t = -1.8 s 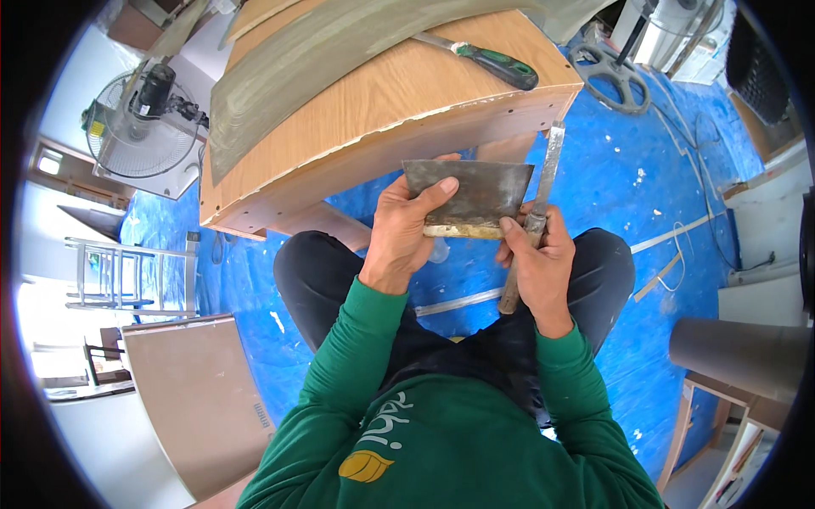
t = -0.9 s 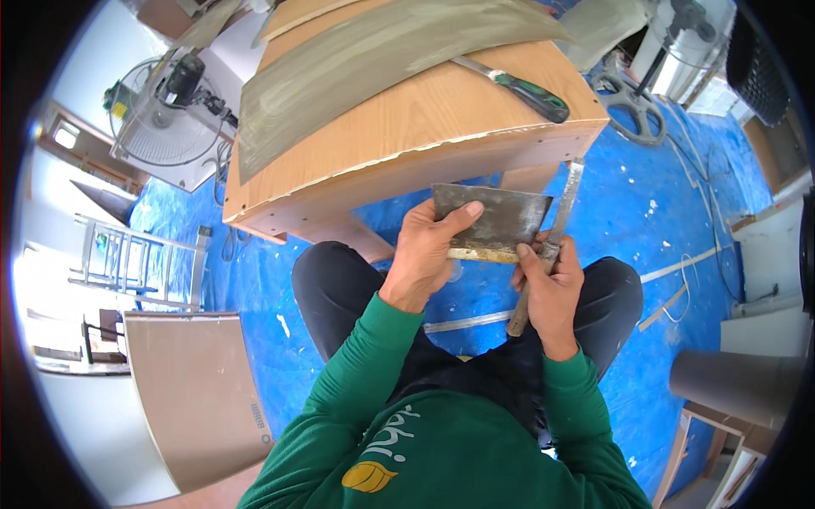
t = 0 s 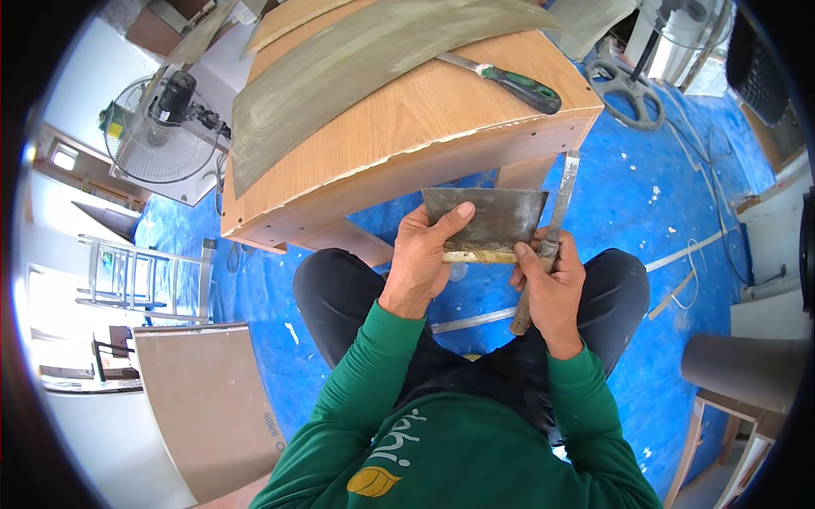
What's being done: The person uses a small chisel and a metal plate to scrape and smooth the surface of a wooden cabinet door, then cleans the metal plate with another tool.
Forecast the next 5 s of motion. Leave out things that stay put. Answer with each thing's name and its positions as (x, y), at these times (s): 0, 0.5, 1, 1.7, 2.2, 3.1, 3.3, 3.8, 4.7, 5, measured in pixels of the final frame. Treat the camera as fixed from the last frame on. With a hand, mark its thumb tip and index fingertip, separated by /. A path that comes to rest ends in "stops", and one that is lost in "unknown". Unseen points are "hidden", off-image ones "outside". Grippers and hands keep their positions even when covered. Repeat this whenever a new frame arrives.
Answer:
metal scraper plate: (486, 223) (481, 224) (481, 225) (518, 260) (476, 234) (434, 168) (433, 168) (449, 174) (441, 171) (443, 206)
wooden-handled chisel: (549, 247) (547, 245) (546, 244) (549, 246) (551, 262) (541, 176) (495, 186) (476, 192) (537, 70) (515, 29)
left hand: (465, 206)/(471, 193) (464, 209)/(468, 198) (466, 208)/(468, 192) (508, 295)/(531, 252) (457, 276)/(495, 239) (415, 167)/(426, 156) (417, 166)/(428, 158) (433, 174)/(439, 160) (425, 184)/(438, 168) (442, 241)/(439, 213)
right hand: (519, 248)/(531, 238) (519, 247)/(530, 236) (517, 246)/(529, 236) (531, 234)/(533, 220) (512, 284)/(525, 251) (533, 213)/(541, 183) (490, 212)/(502, 179) (476, 216)/(466, 174) (543, 113)/(547, 68) (520, 38)/(511, 21)

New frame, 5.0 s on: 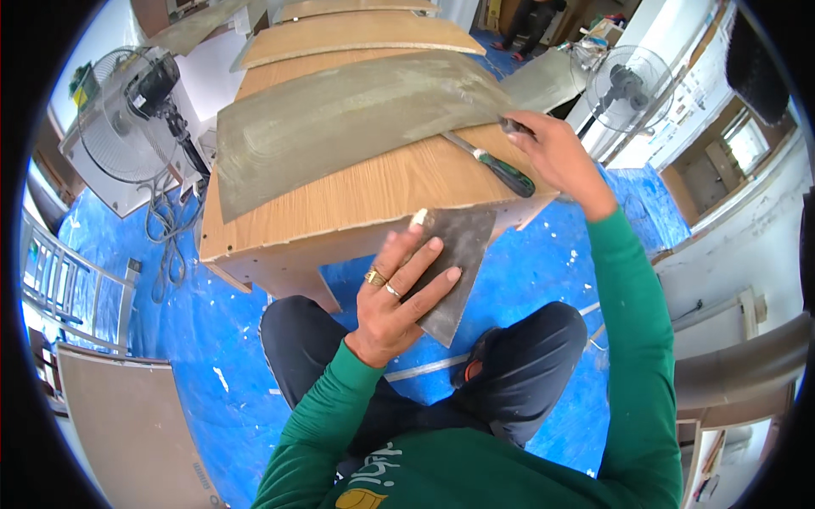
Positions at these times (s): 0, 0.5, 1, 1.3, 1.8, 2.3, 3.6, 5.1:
metal scraper plate: (451, 263) (442, 257) (405, 227) (407, 226) (401, 229) (400, 235) (395, 228) (408, 204)
wooden-handled chisel: (512, 126) (494, 138) (501, 149) stops
file with green-black handle: (483, 157) (483, 157) (483, 163) (502, 198) (478, 253) (455, 243) (499, 275) (466, 292)
left hand: (441, 292)/(455, 268) (441, 283)/(442, 262) (400, 239)/(399, 224) (401, 234)/(406, 224) (392, 235)/(394, 223) (388, 238)/(389, 228) (406, 199)/(407, 170) (436, 177)/(438, 162)
right hand: (515, 135)/(509, 118) (496, 138)/(498, 129) (495, 175)/(496, 159) (529, 227)/(532, 209) (493, 301)/(496, 267) (472, 285)/(469, 249) (504, 321)/(509, 290) (492, 354)/(484, 315)

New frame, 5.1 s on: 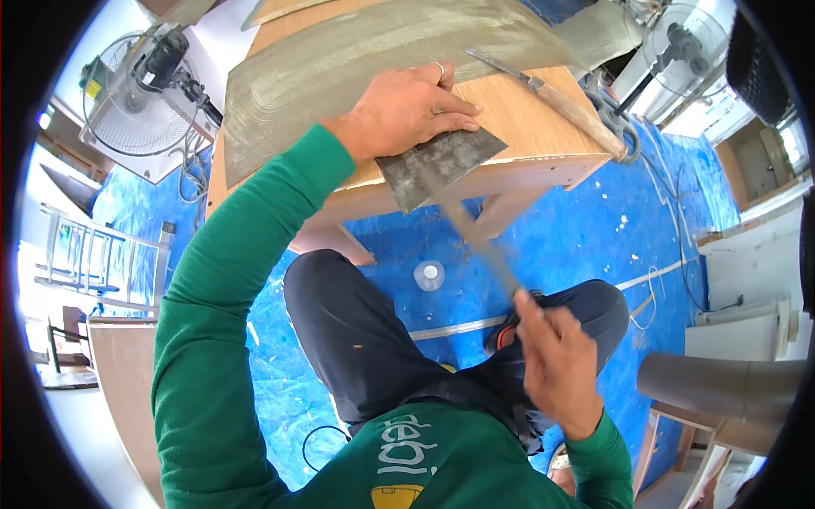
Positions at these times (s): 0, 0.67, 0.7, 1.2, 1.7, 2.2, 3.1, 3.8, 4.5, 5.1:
metal scraper plate: (436, 155) (437, 152) (437, 152) (433, 151) (433, 151) (432, 158) (434, 156) (433, 155) (435, 165) (410, 109)
file with green-black handle: (497, 265) (485, 288) (485, 282) (501, 251) (513, 238) (494, 283) (480, 288) (542, 230) (536, 259) (522, 273)
left hand: (468, 124)/(471, 107) (459, 107)/(442, 99) (459, 106)/(442, 99) (459, 105)/(443, 98) (457, 109)/(440, 103) (462, 114)/(447, 107) (459, 112)/(445, 106) (459, 113)/(445, 106) (436, 159)/(452, 125) (380, 104)/(381, 93)
right hand: (521, 336)/(515, 293) (518, 339)/(513, 301) (518, 347)/(513, 311) (518, 328)/(516, 284) (529, 319)/(529, 275) (518, 346)/(515, 307) (519, 352)/(506, 313) (560, 289)/(558, 248) (534, 321)/(540, 290) (527, 331)/(532, 298)

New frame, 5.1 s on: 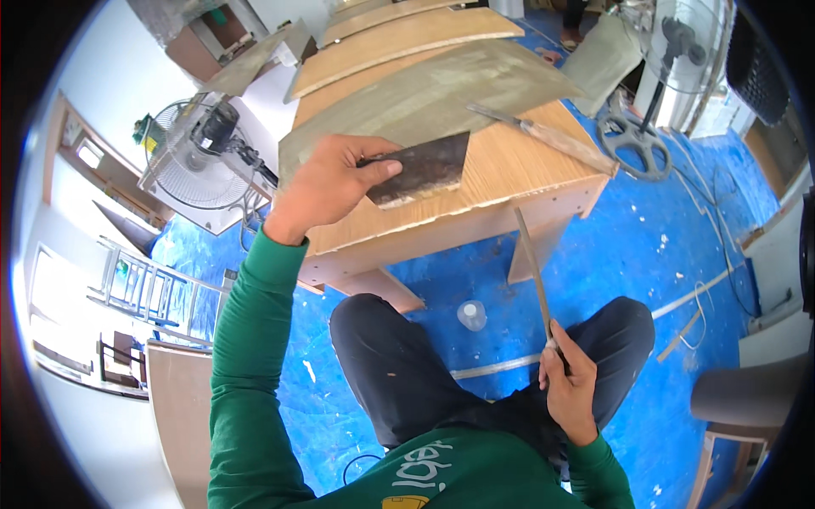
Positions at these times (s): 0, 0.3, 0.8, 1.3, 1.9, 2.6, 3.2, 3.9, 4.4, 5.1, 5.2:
file with green-black handle: (541, 299) (539, 302) (527, 309) (518, 317) (509, 324) (497, 322) (497, 326) (494, 330) stops
left hand: (395, 169)/(398, 158) (405, 170)/(420, 139) (401, 175)/(405, 148) (394, 173)/(396, 149) (393, 158)/(395, 155) (397, 173)/(402, 149) (398, 180)/(399, 159) (396, 175)/(395, 167) (392, 165)/(397, 161) (386, 186)/(385, 135) (387, 186)/(383, 135)
right hand: (549, 353)/(553, 322) (546, 356)/(549, 326) (536, 362)/(539, 334) (527, 365)/(530, 338) (519, 371)/(522, 344) (512, 373)/(514, 347) (509, 375)/(513, 349) stops

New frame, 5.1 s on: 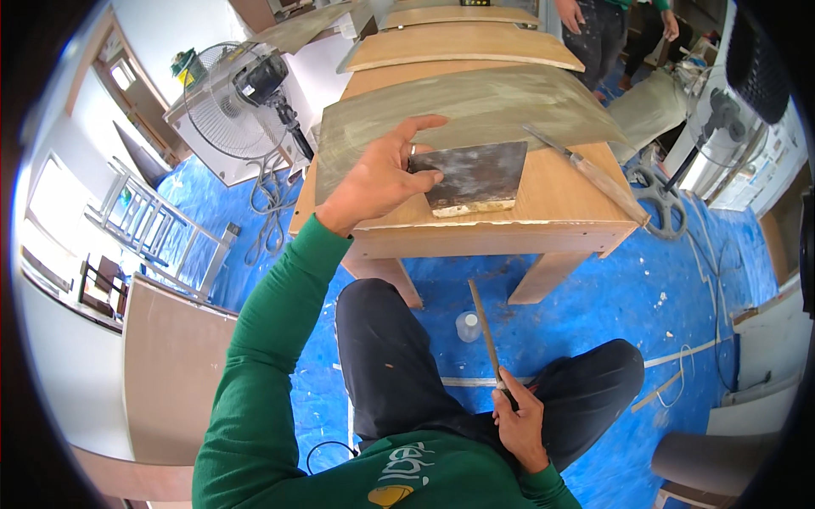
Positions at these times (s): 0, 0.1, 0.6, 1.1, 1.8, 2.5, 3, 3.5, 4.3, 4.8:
metal scraper plate: (471, 177) (471, 178) (471, 177) (472, 238) (511, 253) (513, 248) (517, 243) stops
wooden-handled chisel: (591, 171) (591, 171) (591, 171) (591, 171) (581, 163) (615, 173) (524, 268) (517, 277) (516, 282) (511, 268)
file with green-black handle: (490, 346) (491, 346) (491, 345) (627, 244) (538, 168) stops
left hand: (434, 179)/(444, 129) (435, 179)/(443, 129) (442, 180)/(441, 135) (446, 217)/(458, 211) (484, 233)/(497, 232) (484, 234)/(499, 240) (493, 230)/(506, 238) stops
right hand: (496, 392)/(502, 369) (496, 393)/(502, 370) (497, 394)/(503, 370) (626, 292)/(643, 256) (594, 174)/(597, 158) (618, 239)/(626, 216) (521, 322)/(540, 285) (521, 329)/(536, 293) (521, 335)/(532, 297) (517, 325)/(530, 285)

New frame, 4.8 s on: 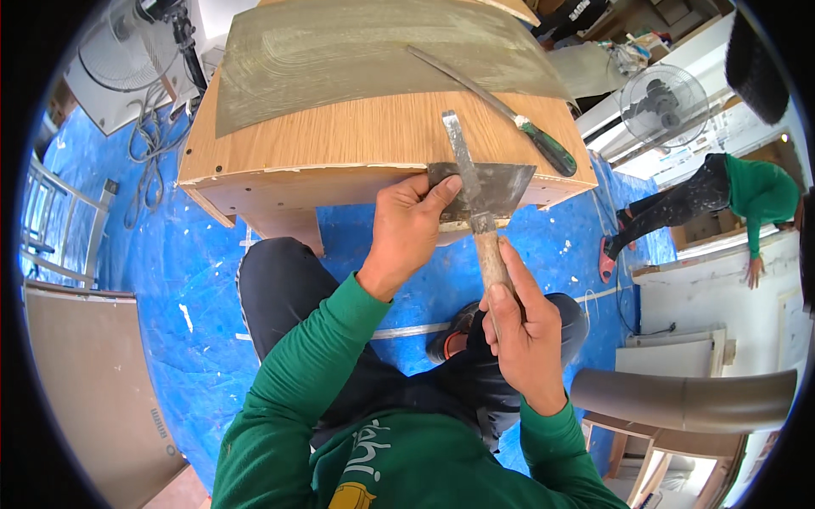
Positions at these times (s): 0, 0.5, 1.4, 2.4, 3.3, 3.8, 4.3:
wooden-handled chisel: (483, 224) (478, 237) (482, 240) (484, 244) (481, 246) (476, 218) (473, 229)
right hand: (495, 291)/(502, 243) (495, 298)/(499, 253) (494, 302)/(498, 257) (499, 306)/(504, 261) (494, 310)/(500, 263) (491, 285)/(497, 238) (488, 294)/(493, 246)

